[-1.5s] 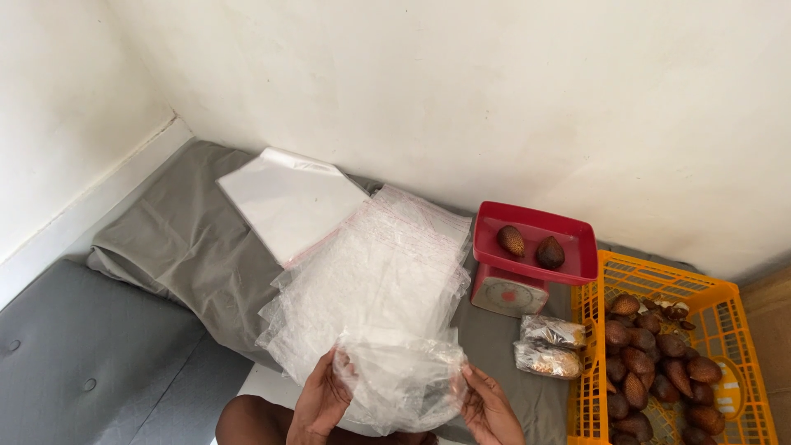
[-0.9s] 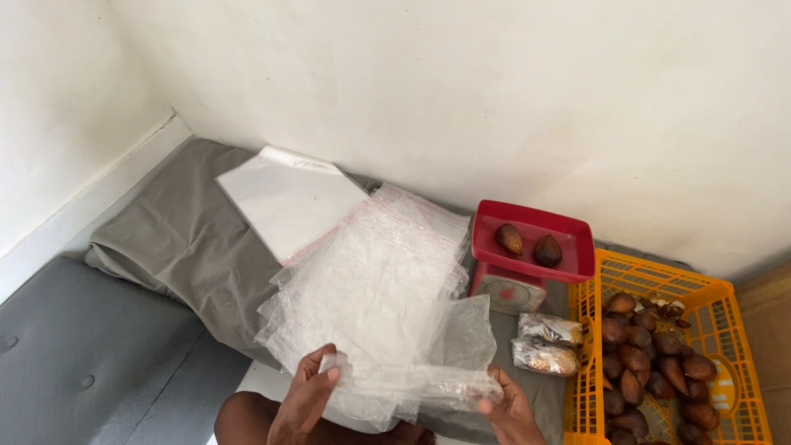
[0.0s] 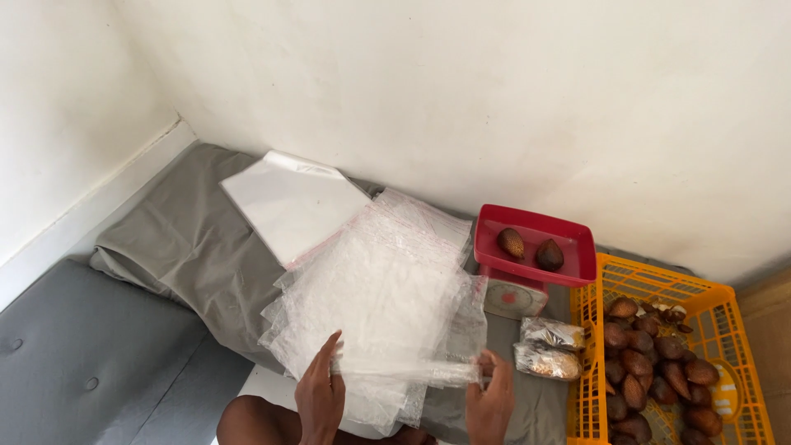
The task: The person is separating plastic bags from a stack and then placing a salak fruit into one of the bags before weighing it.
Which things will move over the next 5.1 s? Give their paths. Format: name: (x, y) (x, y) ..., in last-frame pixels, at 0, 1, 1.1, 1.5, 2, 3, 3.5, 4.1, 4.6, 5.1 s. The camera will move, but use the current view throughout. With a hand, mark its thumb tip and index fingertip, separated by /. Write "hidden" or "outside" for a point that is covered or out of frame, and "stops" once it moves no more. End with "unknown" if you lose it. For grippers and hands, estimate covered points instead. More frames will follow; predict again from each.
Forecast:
clear plastic bag: (410, 352) (418, 354) (419, 351) (416, 353) (403, 388) (398, 372) (406, 352) (414, 348) (419, 344) (408, 355)
left hand: (335, 362)/(336, 335) (354, 363)/(341, 355) (359, 369)/(344, 354) (357, 358)/(353, 350) (339, 355)/(355, 359) (350, 371)/(341, 357) (352, 355)/(349, 333) (344, 366)/(332, 325) (354, 359)/(341, 339) (345, 356)/(357, 354)
right hand: (470, 375)/(484, 354) (481, 378)/(492, 364) (480, 377)/(492, 359) (479, 374)/(487, 356) (471, 376)/(456, 376) (452, 386)/(449, 364) (450, 378)/(473, 344) (478, 377)/(481, 355) (486, 368)/(496, 356) (472, 370)/(466, 361)

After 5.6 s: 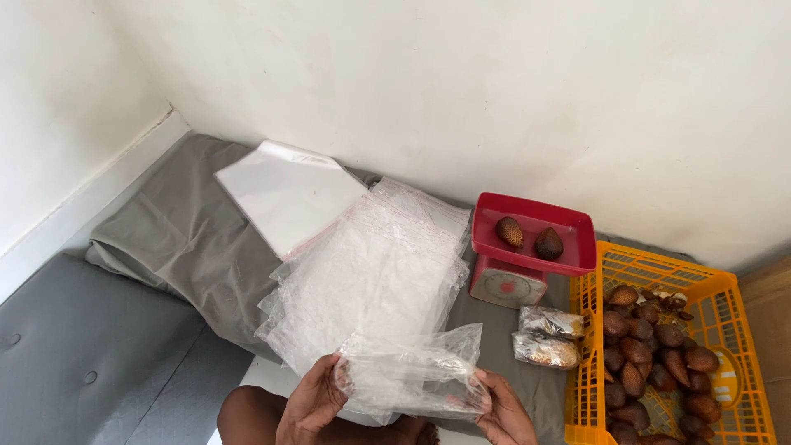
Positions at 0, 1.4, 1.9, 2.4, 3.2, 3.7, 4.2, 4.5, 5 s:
clear plastic bag: (408, 376) (414, 368) (409, 365) (415, 341) (412, 341) (406, 374) (408, 388) (411, 376) (413, 372)
left hand: (333, 359)/(338, 359) (359, 360)/(357, 325) (355, 377)/(350, 327) (344, 355)/(333, 336) (352, 351)/(357, 344) (339, 355)/(351, 358) (337, 348)/(330, 381) (353, 351)/(340, 360) (357, 359)/(365, 340)
right hand: (484, 374)/(464, 375) (466, 363)/(483, 333) (464, 380)/(467, 345) (486, 372)/(500, 354) (472, 360)/(472, 349) (473, 376)/(459, 374) (492, 361)/(477, 387) (466, 364)/(483, 356) (463, 367)/(480, 341)

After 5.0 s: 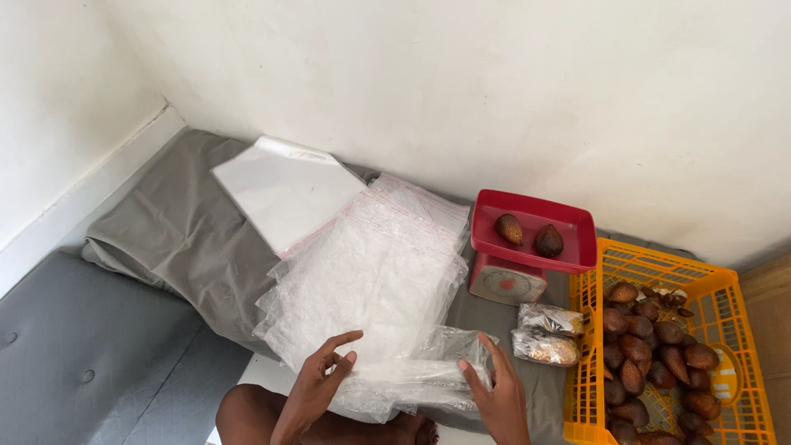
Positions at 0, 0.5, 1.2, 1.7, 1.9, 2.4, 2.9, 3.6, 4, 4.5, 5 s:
clear plastic bag: (412, 370) (413, 358) (427, 335) (417, 337) (417, 334) (419, 330) (419, 337) (418, 335) (413, 338) (412, 374) (405, 384)
left hand: (355, 356)/(363, 337) (364, 387)/(353, 318) (353, 353)/(354, 322) (338, 342)/(331, 322) (347, 346)/(331, 326) (343, 344)/(331, 322) (340, 347)/(330, 331) (353, 348)/(338, 325) (344, 342)/(339, 329) (343, 345)/(353, 346) (333, 355)/(336, 354)
right hand: (462, 364)/(479, 339) (472, 379)/(485, 334) (496, 364)/(516, 365) (487, 360)/(507, 354) (485, 361)/(505, 354) (494, 368)/(507, 347) (489, 364)/(512, 348) (487, 370)/(499, 351) (479, 358)/(487, 342) (487, 367)/(474, 358) (490, 384)/(477, 381)

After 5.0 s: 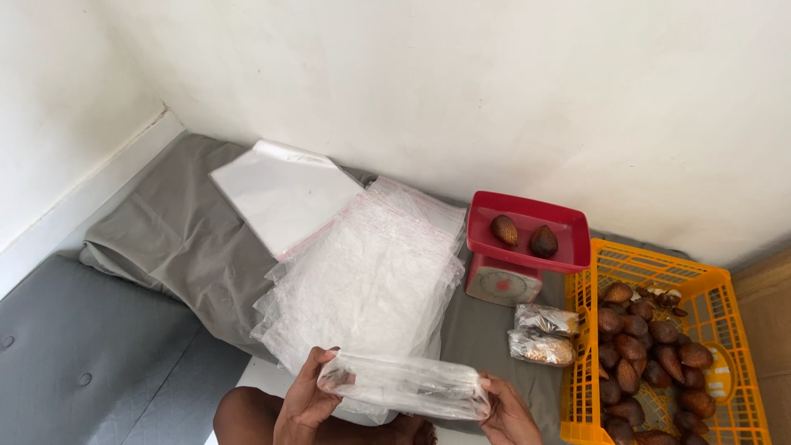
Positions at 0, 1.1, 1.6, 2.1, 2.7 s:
clear plastic bag: (403, 384) (416, 374) (428, 384) (411, 362) (408, 350)
left hand: (331, 356)/(334, 354) (361, 372)/(361, 339) (379, 385)/(386, 371) (371, 376)/(369, 340) (375, 348)/(367, 325)
right hand: (487, 383)/(474, 380) (473, 374)/(503, 339) (487, 380)/(497, 350) (459, 373)/(457, 362) (450, 347)/(455, 350)

